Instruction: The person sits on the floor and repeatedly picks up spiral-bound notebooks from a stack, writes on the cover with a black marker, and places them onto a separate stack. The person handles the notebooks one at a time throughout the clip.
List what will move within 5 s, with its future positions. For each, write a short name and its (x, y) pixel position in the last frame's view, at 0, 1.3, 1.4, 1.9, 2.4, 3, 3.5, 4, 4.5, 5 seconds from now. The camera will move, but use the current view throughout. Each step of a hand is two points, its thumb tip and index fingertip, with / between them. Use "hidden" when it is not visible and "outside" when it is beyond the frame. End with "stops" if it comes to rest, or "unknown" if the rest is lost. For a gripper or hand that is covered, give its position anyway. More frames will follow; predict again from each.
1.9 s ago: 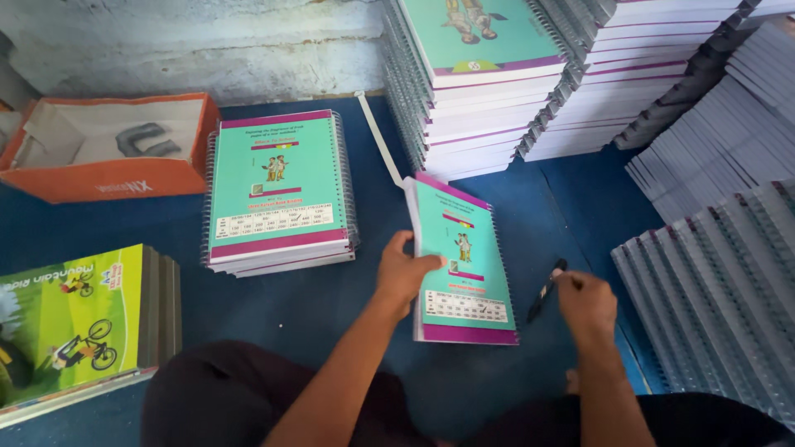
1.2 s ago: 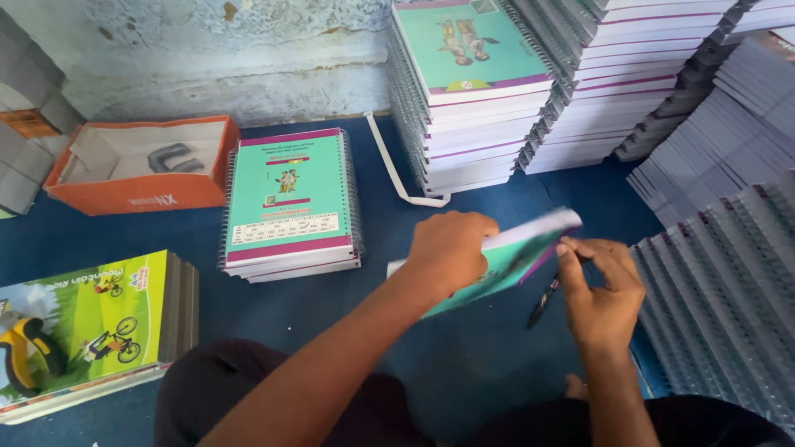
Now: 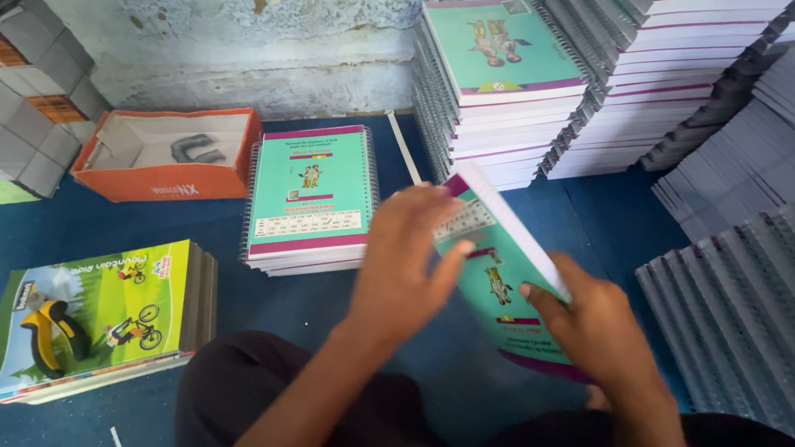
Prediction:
teal spiral notebook: (507, 279) (333, 173) (324, 173) (317, 188) (313, 191) (316, 194) (310, 188) stops
left hand: (464, 249)/(454, 205) (245, 182)/(258, 186) (240, 181)/(250, 185) (238, 188)/(226, 184) (236, 192)/(227, 192) (241, 196)/(230, 194) (259, 191)/(224, 179) (408, 250)/(409, 223) (443, 294)/(459, 274) (523, 133)/(531, 99)
right hand: (523, 287)/(537, 262) (340, 174)/(346, 166) (330, 172)/(338, 164) (319, 184)/(333, 178) (321, 191)/(358, 178) (328, 192)/(364, 171) (393, 194)/(398, 205) (496, 268)/(504, 265) (522, 294)/(527, 279) (510, 296)/(515, 280)

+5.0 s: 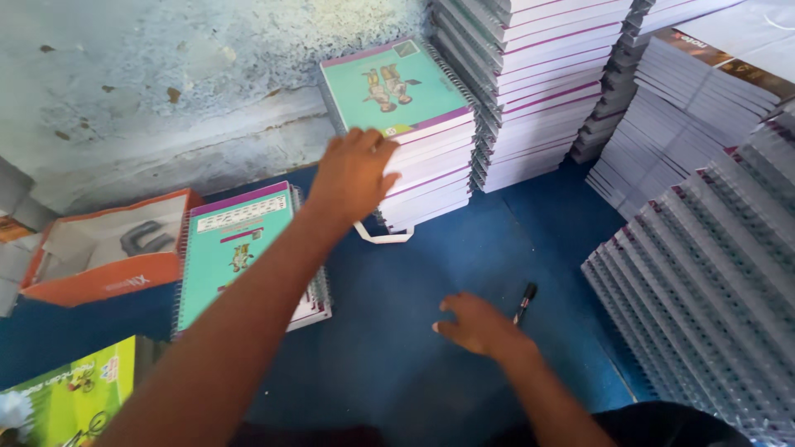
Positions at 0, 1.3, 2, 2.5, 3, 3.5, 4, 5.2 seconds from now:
teal spiral notebook: (394, 89) (398, 105) (415, 140) (429, 167) (446, 179) (466, 231) (436, 276) (434, 317)
left hand: (396, 179)/(394, 148) (366, 167)/(376, 153) (402, 208)/(405, 194) (433, 249)/(439, 206) (405, 206)/(406, 188) (424, 261)/(414, 237) (396, 287)/(384, 272) (393, 307)/(395, 305)
right hand: (437, 329)/(445, 309) (433, 340)/(440, 314) (463, 236)/(468, 194) (475, 226)/(462, 200) (521, 213)/(509, 183) (517, 233)/(516, 194) (489, 255)/(469, 253) (484, 303)/(504, 288)

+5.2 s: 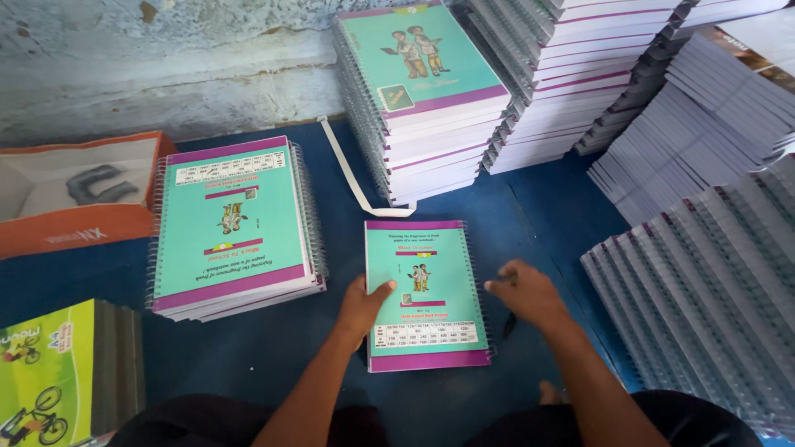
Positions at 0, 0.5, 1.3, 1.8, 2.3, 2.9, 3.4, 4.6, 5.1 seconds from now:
black marker: (509, 323) (517, 302) (511, 318) (488, 325) (485, 326) (487, 327) (508, 312) (513, 285) (511, 278)
left hand: (393, 283)/(392, 280) (400, 301)/(384, 283) (402, 302)/(380, 283) (402, 303)/(379, 284) (401, 303)/(378, 284) (402, 303)/(377, 284) (402, 303)/(378, 284) (393, 286)/(383, 276) (398, 289)/(385, 272)
right hand: (486, 285)/(505, 272) (500, 307)/(522, 325) (484, 312)/(485, 310) (464, 329)/(462, 330) (458, 328)/(459, 328) (457, 331)/(457, 329) (480, 312)/(476, 315) (488, 288)/(507, 282) (474, 292)/(486, 295)

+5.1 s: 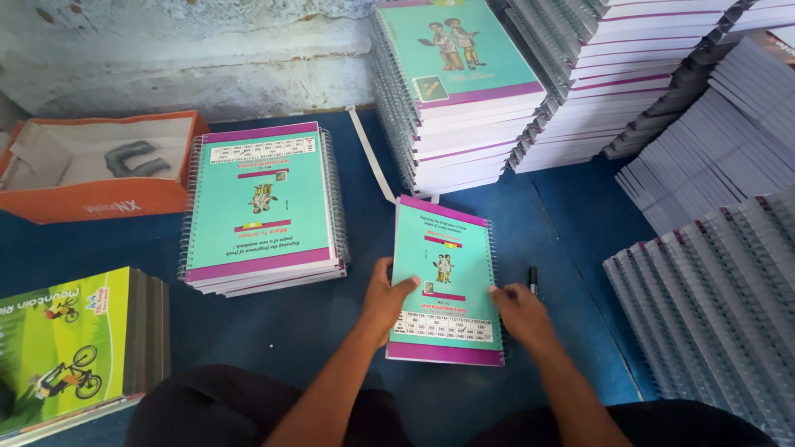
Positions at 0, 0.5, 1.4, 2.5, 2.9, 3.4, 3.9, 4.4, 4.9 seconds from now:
teal spiral notebook: (445, 281) (448, 279) (317, 231) (244, 191) (251, 188) (252, 186) (254, 188) stops
left hand: (417, 279)/(404, 262) (420, 278)/(404, 256) (269, 220)/(256, 197) (204, 194)/(203, 194) (212, 188)/(190, 186) (208, 189)/(188, 183) (216, 195)/(201, 188) (280, 200)/(259, 171) (433, 285)/(438, 265)
right hand: (492, 288)/(503, 292) (498, 277)/(488, 288) (394, 233)/(386, 218) (301, 194)/(307, 188) (304, 193)/(321, 180) (307, 193)/(331, 176) (309, 192)/(341, 173) (402, 228)/(417, 224) (509, 292)/(518, 293)

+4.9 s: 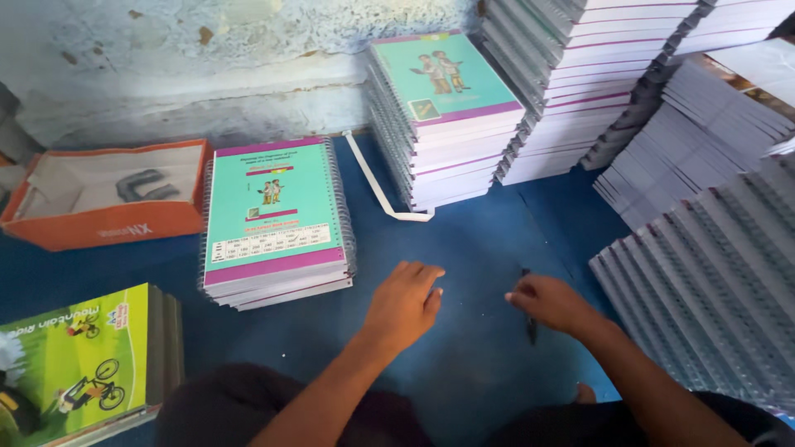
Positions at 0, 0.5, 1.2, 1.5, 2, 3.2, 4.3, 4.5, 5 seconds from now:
teal spiral notebook: (443, 77) (443, 77) (443, 77) (443, 77) (443, 77) (443, 79) (452, 131) (453, 145) (468, 179)
black marker: (529, 310) (529, 306) (553, 294) (580, 300) (580, 298) hidden hidden hidden hidden
left hand: (439, 290)/(442, 271) (415, 308)/(417, 289) (412, 310)/(412, 292) (411, 309)/(410, 294) (417, 309)/(416, 294) (419, 111)/(408, 122) (447, 185)/(440, 186) (448, 204)/(443, 201) (461, 264)/(458, 266)
right hand: (509, 298)/(518, 299) (524, 303)/(540, 310) (547, 302)/(561, 316) (572, 309)/(595, 311) (568, 297)/(591, 303) (528, 281)/(541, 280) (532, 175)/(490, 185) (506, 167)/(486, 170) (517, 210)/(508, 203)

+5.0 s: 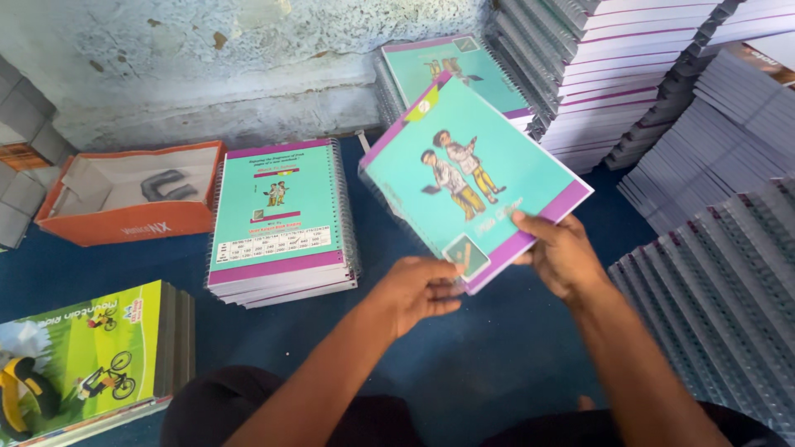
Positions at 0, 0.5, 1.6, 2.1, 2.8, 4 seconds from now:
teal spiral notebook: (472, 180) (498, 248) (462, 290) (458, 298) (452, 298) (450, 299)
black marker: hidden hidden (587, 289) (587, 289) (587, 289) (553, 301)
left hand: (458, 268)/(457, 270) (457, 233)/(446, 244) (434, 280)/(427, 247) (426, 289)/(427, 264) (422, 289)/(415, 277) (420, 294)/(397, 261)
right hand: (517, 215)/(510, 206) (543, 273)/(540, 267) (519, 275)/(535, 273) (500, 299)/(499, 292) (529, 298)/(545, 286) (540, 299)/(544, 306)

